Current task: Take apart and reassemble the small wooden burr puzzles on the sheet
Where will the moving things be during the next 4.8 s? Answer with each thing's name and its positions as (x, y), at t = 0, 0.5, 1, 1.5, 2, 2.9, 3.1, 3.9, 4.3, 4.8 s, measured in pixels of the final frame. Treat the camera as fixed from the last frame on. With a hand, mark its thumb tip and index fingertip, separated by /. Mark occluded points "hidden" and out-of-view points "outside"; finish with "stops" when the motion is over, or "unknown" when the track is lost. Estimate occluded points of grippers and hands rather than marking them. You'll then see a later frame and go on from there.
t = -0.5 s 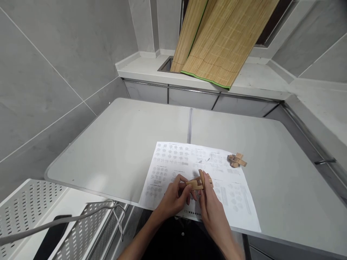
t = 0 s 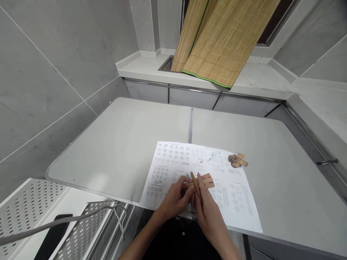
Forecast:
brown slotted wooden puzzle piece: (195, 183) (194, 183) (195, 182) (190, 179) (191, 180) (198, 180) (198, 182) (198, 181) (201, 181) (244, 179)
brown notched wooden puzzle piece: (204, 181) (202, 181) (203, 181) (196, 175) (196, 178) (193, 183) (199, 181) (199, 180) (202, 181) (246, 179)
brown notched wooden puzzle piece: hidden hidden hidden (206, 180) (211, 183) (200, 182) (200, 184) (200, 181) (202, 180) (245, 181)
left hand: (196, 186)/(194, 189) (194, 184)/(192, 185) (195, 185)/(194, 185) (187, 179)/(187, 181) (188, 180)/(188, 184) (191, 185)/(191, 189) (191, 187)/(191, 188) (192, 188)/(193, 189) (195, 189)/(194, 190) (195, 187)/(196, 188)
right hand: (196, 195)/(197, 174) (199, 194)/(211, 174) (199, 193)/(208, 177) (207, 188)/(204, 176) (212, 185)/(211, 188) (201, 188)/(203, 175) (199, 187)/(210, 175) (204, 185)/(208, 175) (208, 185)/(210, 176) (249, 182)/(258, 178)

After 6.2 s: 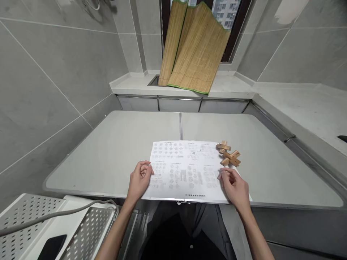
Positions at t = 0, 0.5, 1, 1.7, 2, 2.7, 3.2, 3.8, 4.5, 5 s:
light wooden burr puzzle: (223, 148) (223, 148) (223, 148) (222, 148) (219, 145) (176, 174) (181, 178) (181, 174) (183, 170) (177, 171)
left hand: (152, 166)/(151, 165) (151, 168)/(151, 167) (152, 170)/(153, 169) (151, 171)/(152, 170) (151, 172)/(153, 171) (183, 181)/(181, 165) (189, 190)/(184, 167) (189, 185)/(185, 168) (185, 178)/(181, 166) (171, 166)/(170, 170)
right hand: (223, 171)/(221, 172) (222, 172)/(220, 172) (222, 172)/(219, 171) (230, 145)/(230, 143) (216, 141)/(219, 137) (182, 177)/(182, 171) (186, 186)/(185, 181) (188, 178)/(185, 173) (191, 174)/(187, 167) (190, 174)/(189, 171)

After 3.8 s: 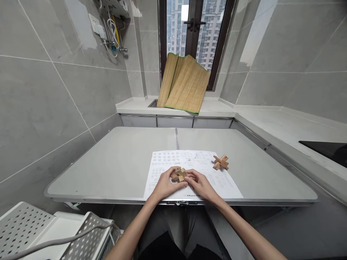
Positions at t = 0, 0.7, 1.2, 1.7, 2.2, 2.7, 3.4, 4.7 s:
light wooden burr puzzle: (179, 174) (181, 172) (175, 172) (176, 175) (177, 173) (160, 157) stops
brown slotted wooden puzzle piece: (221, 162) (221, 162) (221, 162) (221, 162) (221, 162) (221, 162) (221, 162) (192, 174)
brown notched wooden puzzle piece: (221, 162) (221, 162) (221, 162) (221, 162) (221, 162) (221, 162) (221, 162) (191, 175)
brown notched wooden puzzle piece: (221, 162) (221, 162) (221, 162) (221, 162) (221, 162) (221, 162) (221, 162) (192, 173)
left hand: (187, 184)/(183, 170) (183, 180)/(180, 170) (171, 169)/(169, 173) (175, 185)/(171, 181) (183, 180)/(178, 165) (166, 161)/(160, 152) (187, 176)/(187, 179) (186, 172)/(186, 173)
right hand: (185, 178)/(183, 175) (188, 174)/(185, 170) (187, 175)/(186, 174) (186, 178)/(189, 180) (187, 174)/(186, 181) (188, 174)/(187, 181) (210, 163)/(209, 168) (196, 171)/(198, 178)

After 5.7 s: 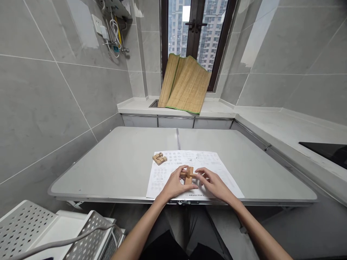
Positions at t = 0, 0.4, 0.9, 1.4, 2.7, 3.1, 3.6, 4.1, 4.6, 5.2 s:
brown slotted wooden puzzle piece: (189, 175) (190, 176) (190, 176) (189, 173) (190, 172) (192, 174) (197, 174) (194, 174) (192, 174) (196, 176)
brown notched wooden puzzle piece: (190, 176) (192, 175) (189, 176) (186, 178) (183, 168) (186, 171) (186, 170) (183, 170) (182, 171) (180, 170)
brown notched wooden puzzle piece: (189, 178) (191, 179) (191, 179) (194, 172) (167, 168) stops
left hand: (198, 189)/(190, 167) (198, 192)/(190, 166) (197, 190)/(193, 170) (198, 184)/(191, 163) (183, 167)/(183, 173) (183, 168)/(182, 176) (183, 168)/(181, 176) (179, 168)/(177, 176) (178, 168)/(176, 176) (173, 166)/(171, 174)

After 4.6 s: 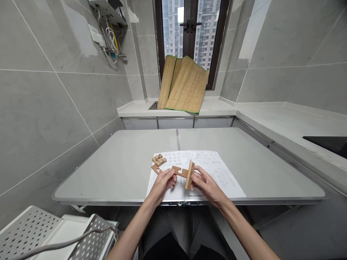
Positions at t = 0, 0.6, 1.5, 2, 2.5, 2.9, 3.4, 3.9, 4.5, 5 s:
brown slotted wooden puzzle piece: (190, 176) (193, 178) (165, 170) (167, 172) stops
brown notched wooden puzzle piece: (181, 172) (179, 171) (159, 171) stops
left hand: (176, 170)/(175, 178) (171, 167)/(169, 175) (150, 170)/(148, 178) (147, 171)/(145, 179) (147, 171)/(145, 179) (147, 171)/(144, 179) (147, 171)/(144, 179) (147, 171)/(145, 179) (147, 169)/(145, 177) (166, 160)/(160, 153)
right hand: (192, 176)/(188, 171) (194, 175)/(191, 174) (167, 169)/(166, 169) (193, 172)/(191, 173) (212, 173)/(211, 175) (214, 172)/(213, 173) stops

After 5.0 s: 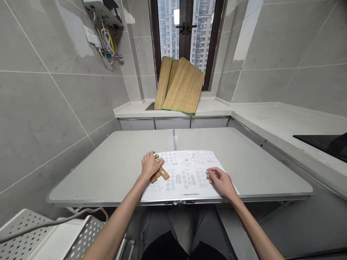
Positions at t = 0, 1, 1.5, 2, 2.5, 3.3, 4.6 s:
light wooden burr puzzle: (158, 159) (196, 178) (194, 178) (190, 177) (188, 176) (190, 178) (187, 175)
left hand: (162, 161)/(157, 154) (203, 189)/(199, 171) (198, 189)/(190, 172) (195, 187)/(189, 171) (195, 188)/(189, 172) (188, 175)/(189, 172) (186, 174)/(185, 169)
right hand: (208, 170)/(207, 172) (208, 170)/(206, 172) (197, 186)/(199, 180) (206, 172)/(202, 168) (193, 177)/(191, 174) (194, 174)/(192, 174) (193, 177)/(192, 175)

